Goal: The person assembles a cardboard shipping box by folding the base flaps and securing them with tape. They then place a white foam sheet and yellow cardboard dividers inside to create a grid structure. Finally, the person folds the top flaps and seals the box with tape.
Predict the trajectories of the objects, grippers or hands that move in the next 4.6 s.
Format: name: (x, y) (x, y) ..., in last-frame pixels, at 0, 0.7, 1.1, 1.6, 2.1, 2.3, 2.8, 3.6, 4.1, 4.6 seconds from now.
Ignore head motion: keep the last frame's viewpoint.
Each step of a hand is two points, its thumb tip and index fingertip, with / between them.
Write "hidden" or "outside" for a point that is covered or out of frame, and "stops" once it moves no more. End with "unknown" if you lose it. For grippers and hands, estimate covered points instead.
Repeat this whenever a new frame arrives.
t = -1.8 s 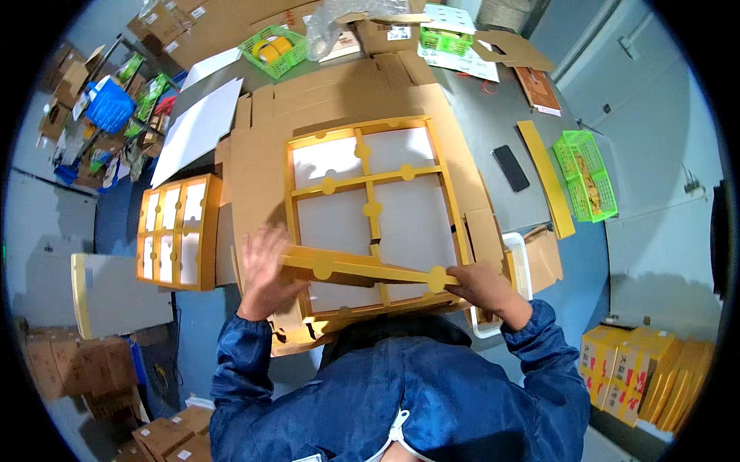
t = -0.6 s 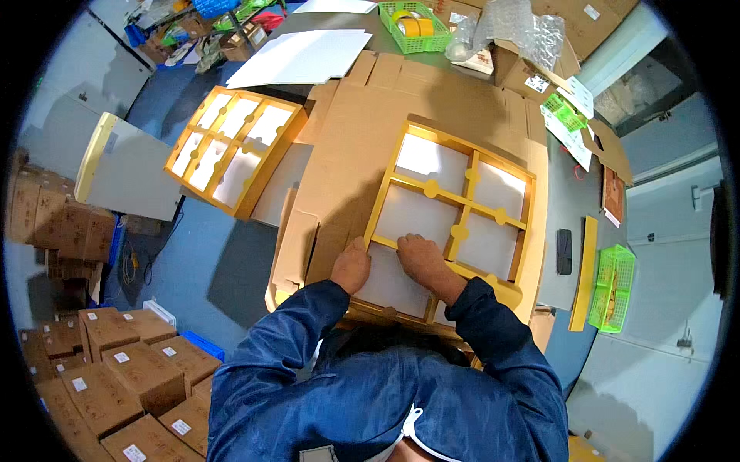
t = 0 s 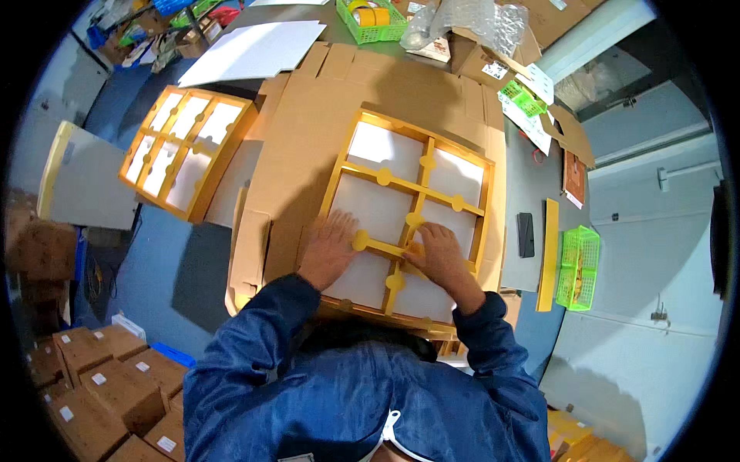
yellow cardboard divider strip: (400, 253) (397, 247) (394, 244) (395, 246) (387, 248) (388, 248) (418, 256) (404, 241) (175, 136) (177, 147)
yellow compartment tray with white liner: (408, 222) (408, 222) (408, 222) (408, 222) (398, 220) (402, 220) (426, 227) (392, 211) (167, 139) (169, 143)
left hand: (351, 248)/(353, 225) (402, 271)/(391, 261) (397, 262)/(389, 258) (431, 267)/(426, 246) (435, 263)/(437, 259) (441, 264)/(442, 260) (345, 265)/(334, 248) (325, 288)/(310, 265) (174, 220)/(174, 214) (226, 204)/(206, 188)
right hand: (401, 252)/(411, 226) (414, 259)/(424, 257) (411, 258)/(421, 258) (461, 254)/(464, 234) (451, 288)/(459, 289) (452, 285)/(458, 287) (462, 277)/(471, 264) (456, 229)/(461, 206) (491, 248)/(496, 236) (489, 240)/(496, 238)

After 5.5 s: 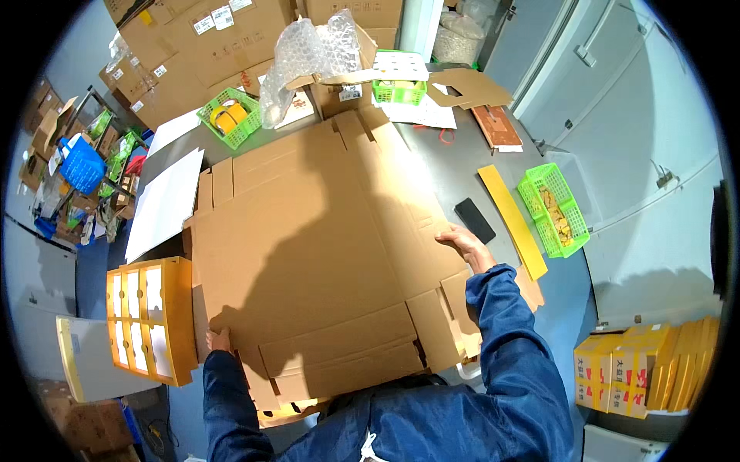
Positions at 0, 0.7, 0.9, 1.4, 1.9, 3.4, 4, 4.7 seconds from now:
flat brown die-cut cardboard box blank: (330, 254) (323, 263) (315, 261) (321, 257) (322, 257) (313, 252) (326, 242) (320, 243)
left hand: (225, 327)/(209, 327) (232, 328)/(209, 326) (247, 309)/(222, 297) (333, 280)/(317, 261) (334, 280)/(319, 262) (415, 248)/(413, 237) (409, 252)/(408, 237) (401, 249)/(399, 231)
right hand: (437, 235)/(433, 228) (434, 243)/(429, 237) (434, 245)/(429, 239) (423, 253)/(426, 241) (427, 236)/(428, 229) (424, 248)/(419, 246) (418, 253)/(411, 248) (411, 242)/(417, 224)

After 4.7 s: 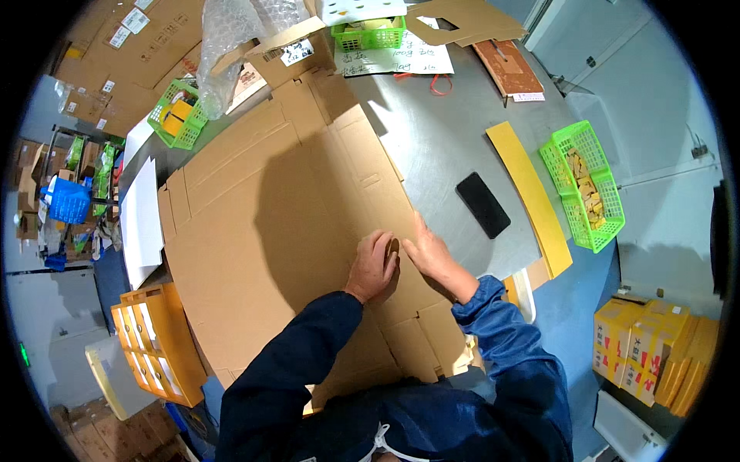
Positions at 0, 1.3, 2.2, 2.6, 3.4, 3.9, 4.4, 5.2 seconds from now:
flat brown die-cut cardboard box blank: (301, 243) (306, 270) (298, 260) (298, 257) (292, 244) (293, 255) (276, 289) (262, 291)
left hand: (392, 253)/(387, 232) (385, 331)/(385, 309) (397, 252)/(395, 232) (402, 251)/(394, 232) (375, 184)/(370, 179) (324, 217)/(333, 228) (216, 363)/(221, 364) (209, 324)/(216, 316)
right hand: (407, 238)/(415, 211) (420, 242)/(415, 234) (417, 251)/(426, 223) (415, 242)/(409, 230) (386, 181)/(378, 173) (387, 177)/(382, 170) (378, 179)/(376, 162) (265, 327)/(265, 320)

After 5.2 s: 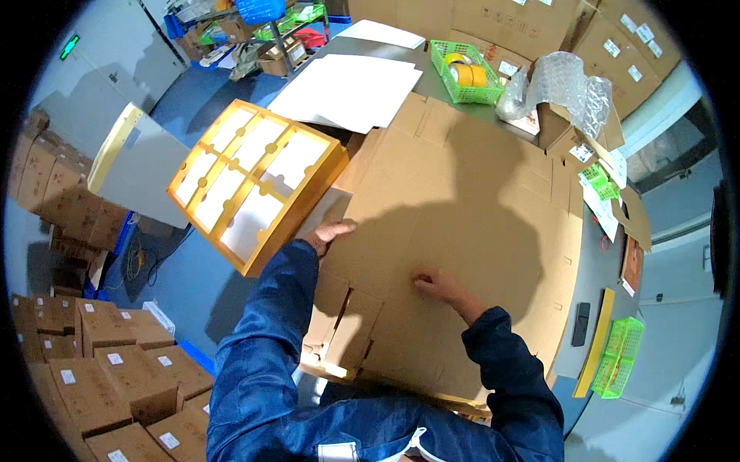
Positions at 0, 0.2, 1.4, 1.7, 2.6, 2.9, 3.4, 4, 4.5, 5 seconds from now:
flat brown die-cut cardboard box blank: (445, 254) (447, 252) (443, 241) (443, 240) (440, 241) (447, 240) (456, 235) (456, 224) (451, 222) (460, 247)
small yellow cardboard tab: hidden hidden hidden hidden (375, 237) (408, 214) (394, 218) hidden hidden hidden
left hand: (357, 225)/(360, 225) (355, 231)/(359, 232) (363, 236)/(370, 240) (365, 238)/(371, 239) (369, 239)/(376, 239) (369, 217)/(374, 212) (386, 193)/(383, 193) (387, 185)/(389, 189) (382, 186)/(385, 190) (379, 192)/(380, 190)
right hand: (420, 280)/(420, 275) (389, 240)/(393, 230) (378, 243)/(380, 233) (377, 241)/(377, 233) (382, 237)/(385, 230) (412, 210)/(408, 212) (401, 217)/(396, 217) (391, 188)/(401, 178) (389, 184)/(395, 180) (407, 163)/(409, 165)

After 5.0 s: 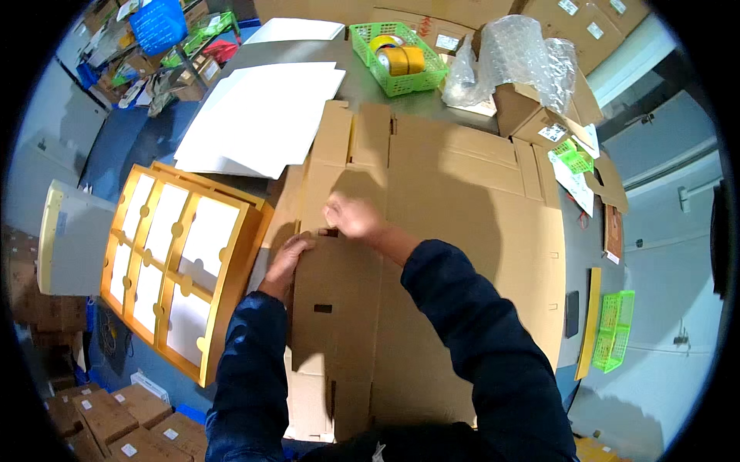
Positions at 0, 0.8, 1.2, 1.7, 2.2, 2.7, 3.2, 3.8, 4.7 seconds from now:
flat brown die-cut cardboard box blank: (422, 277) (416, 260) (412, 255) (436, 261) (412, 257) (417, 253) (416, 252) (425, 255) (435, 272)
left hand: (312, 241)/(314, 233) (306, 249)/(312, 243) (304, 245)/(311, 244) (310, 240)/(316, 241) (298, 237)/(304, 239) (299, 240)/(304, 242) (303, 243)/(308, 245) (304, 242)/(309, 243) (307, 231)/(296, 239)
right hand: (334, 205)/(337, 204) (435, 122)/(429, 118) (421, 128)/(421, 127) (521, 156)/(520, 153) (509, 159)/(508, 158) (469, 132)/(463, 121) (456, 130)/(455, 129) (480, 121)/(475, 118) (496, 190)/(490, 184)

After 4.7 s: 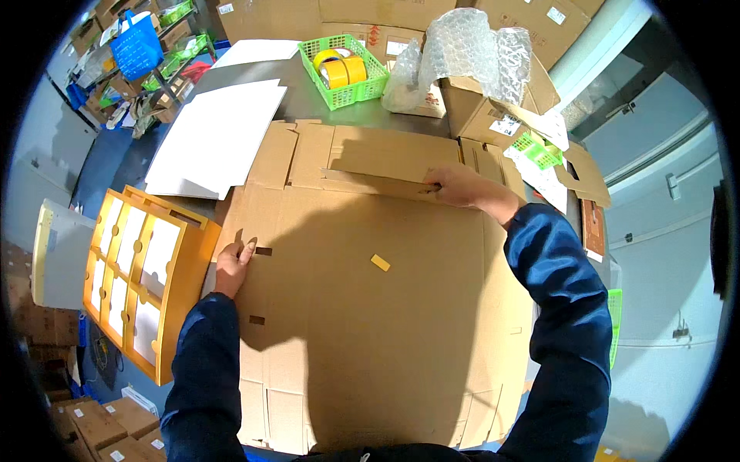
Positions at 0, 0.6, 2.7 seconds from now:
flat brown die-cut cardboard box blank: (376, 283) (373, 284) (387, 297)
left hand: (253, 244)/(244, 253) (253, 236)/(244, 238) (377, 275)/(377, 268)
right hand: (436, 194)/(431, 188) (427, 192)/(420, 184) (418, 274)/(410, 283)

